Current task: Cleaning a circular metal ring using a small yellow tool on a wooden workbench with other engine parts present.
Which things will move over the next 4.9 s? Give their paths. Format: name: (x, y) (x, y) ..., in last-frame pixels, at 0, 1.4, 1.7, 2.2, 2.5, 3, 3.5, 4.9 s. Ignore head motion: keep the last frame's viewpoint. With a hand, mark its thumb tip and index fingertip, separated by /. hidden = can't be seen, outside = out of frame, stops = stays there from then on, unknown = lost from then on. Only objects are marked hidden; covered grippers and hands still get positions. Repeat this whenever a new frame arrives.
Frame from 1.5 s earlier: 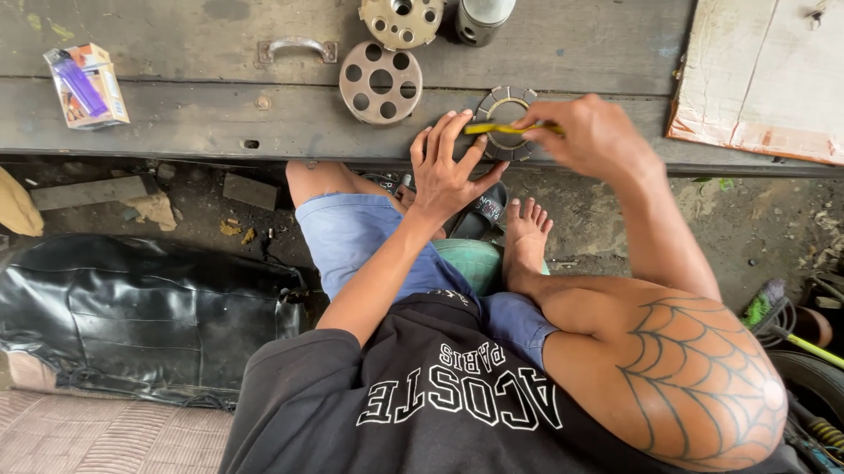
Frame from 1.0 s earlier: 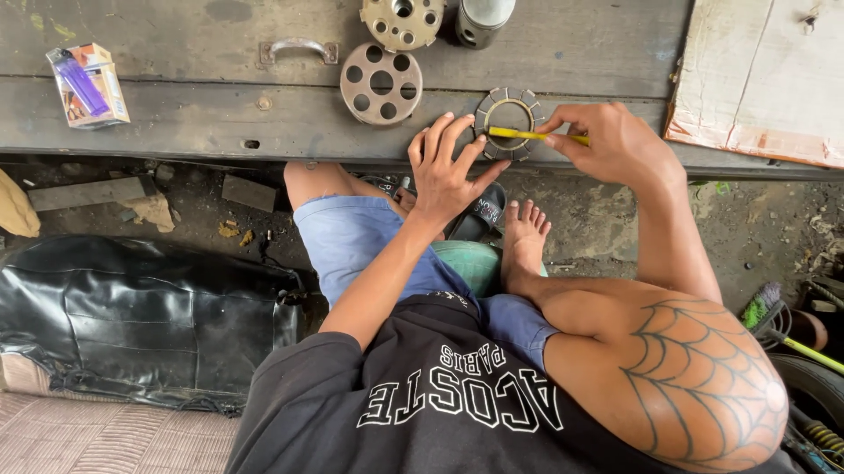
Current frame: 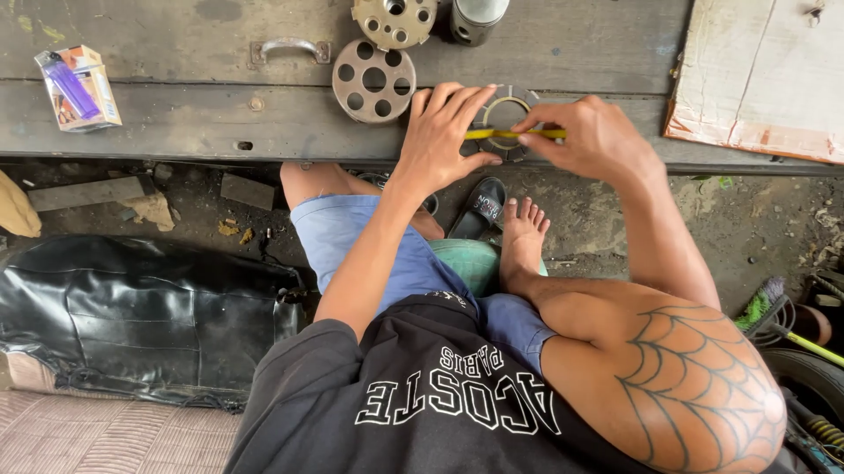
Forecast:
yellow toothbrush-like tool: (518, 133) (521, 134) (513, 140) (539, 130) (544, 127) (546, 128) (578, 66) (545, 101)
left hand: (503, 163)/(491, 86) (492, 155)/(505, 83) (491, 155)/(505, 83) (490, 154)/(504, 84) (490, 155)/(506, 91) (495, 133)/(490, 126) (501, 139)/(496, 88) (508, 159)/(495, 98)
right hand: (525, 141)/(520, 132) (531, 143)/(529, 136) (521, 147)/(519, 139) (548, 136)/(546, 132) (555, 131)/(549, 129) (571, 131)/(570, 101) (612, 45)/(593, 51) (569, 82)/(560, 81)

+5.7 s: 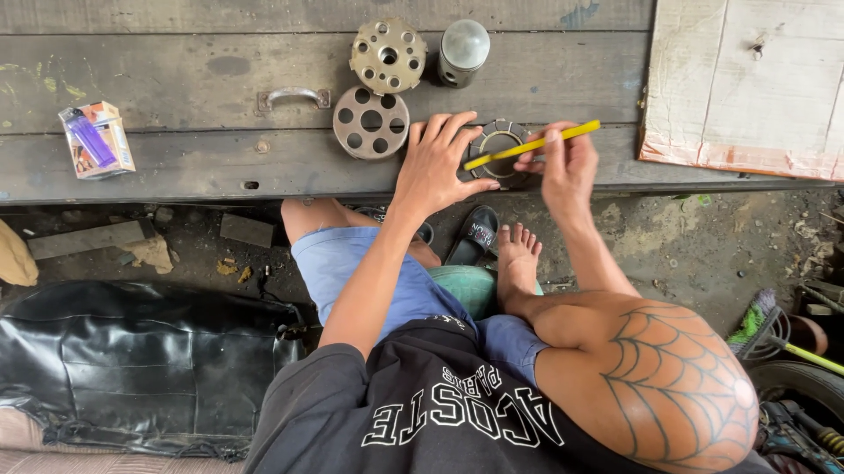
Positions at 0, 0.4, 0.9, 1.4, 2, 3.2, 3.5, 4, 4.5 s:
yellow toothbrush-like tool: (531, 146) (534, 143) (544, 141) (530, 145) (528, 146) (561, 128) (555, 128) (536, 129) (536, 125)
left hand: (499, 188)/(478, 134) (498, 185)/(479, 133) (494, 190)/(479, 135) (495, 190)/(479, 135) (496, 189)/(479, 135) (492, 184)/(476, 135) (498, 172)/(480, 135) (478, 155)/(477, 138) (478, 156)/(477, 139)
right hand: (557, 132)/(546, 131) (559, 130)/(550, 128) (570, 128)/(561, 124) (557, 130)/(548, 130) (551, 132)/(541, 130) (584, 112)/(571, 114) (574, 109)/(560, 108) (551, 107)/(540, 110) (553, 102)/(541, 104)

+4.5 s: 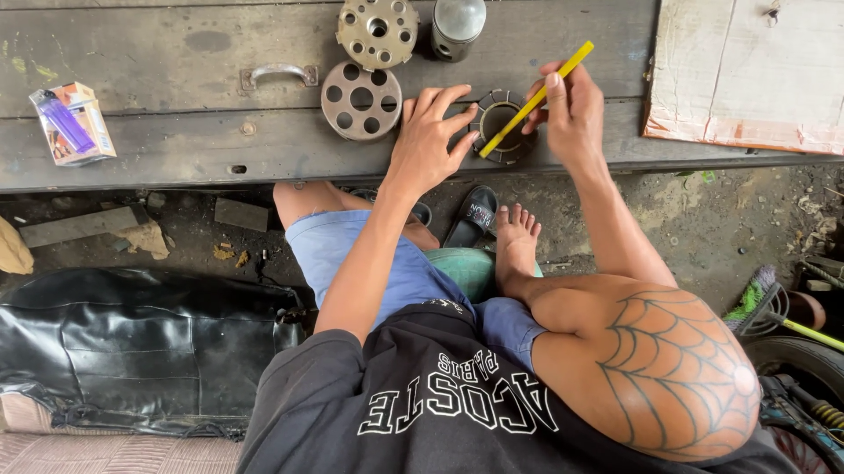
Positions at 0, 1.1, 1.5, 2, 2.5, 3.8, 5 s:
yellow toothbrush-like tool: (537, 99) (537, 95) (521, 110) (513, 112) (558, 93) (532, 118) (529, 114)
left hand: (475, 134)/(474, 115) (474, 132)/(473, 113) (475, 133)/(474, 116) (475, 133)/(475, 116) (475, 133)/(476, 113) (481, 142)/(485, 110) (488, 151)/(489, 110)
right hand: (554, 74)/(542, 76) (549, 70)/(538, 72) (531, 84)/(523, 86) (519, 88)/(512, 91) (575, 70)/(561, 73) (544, 94)/(532, 100) (540, 91)/(529, 97)

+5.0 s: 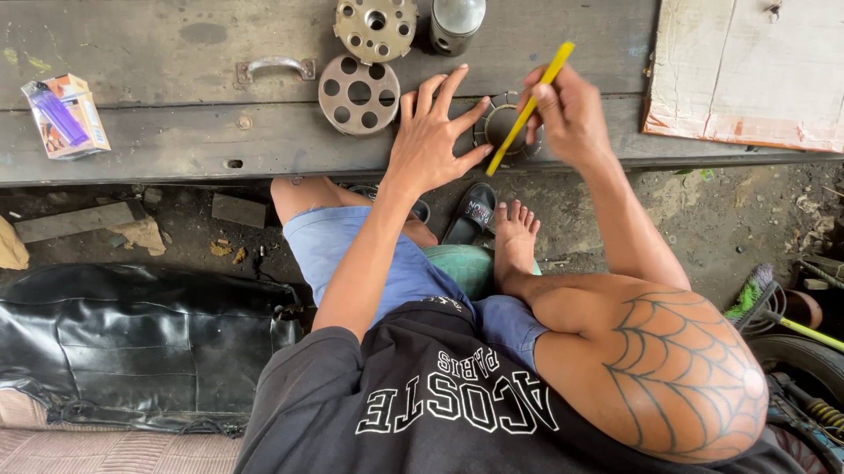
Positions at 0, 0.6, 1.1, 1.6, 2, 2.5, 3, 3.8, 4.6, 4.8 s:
yellow toothbrush-like tool: (530, 108) (535, 99) (535, 97) (546, 91) (526, 114) (540, 99) (562, 90) (568, 130) (555, 146) (535, 159)
right hand: (542, 84)/(530, 91) (546, 74)/(534, 81) (542, 70)/(534, 74) (558, 67)/(547, 71) (533, 91)/(523, 97) (554, 74)/(541, 78) (583, 68)/(571, 65) (580, 127)/(586, 116) (578, 159)/(565, 175) (565, 169)/(554, 186)

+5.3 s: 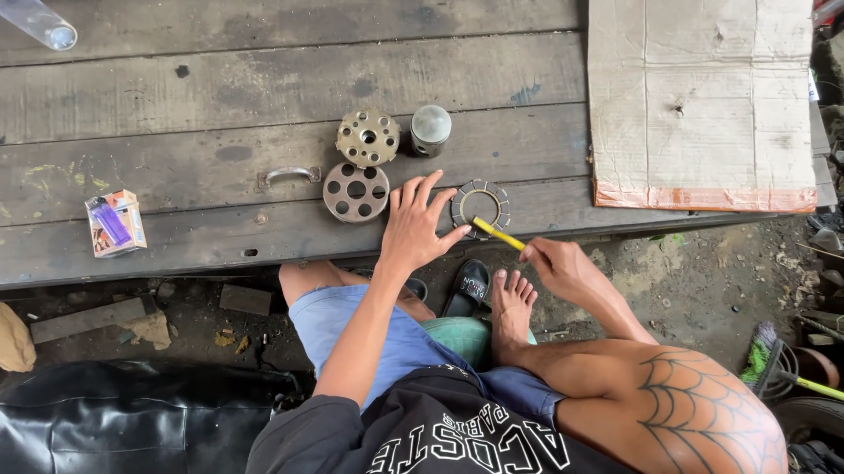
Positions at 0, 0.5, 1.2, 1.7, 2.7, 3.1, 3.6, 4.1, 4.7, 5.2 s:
yellow toothbrush-like tool: (505, 237) (510, 236) (516, 235) (513, 232) (520, 236) (521, 242) (518, 239) (512, 245) (529, 229) (527, 228)
right hand: (528, 251)/(527, 263) (529, 252)/(535, 267) (540, 244)/(543, 262) (535, 242)/(541, 260) (536, 246)/(545, 264) (542, 252)/(547, 268) (539, 247)/(542, 262) (535, 251)/(539, 268) (547, 242)/(551, 256) (545, 240)/(552, 256)

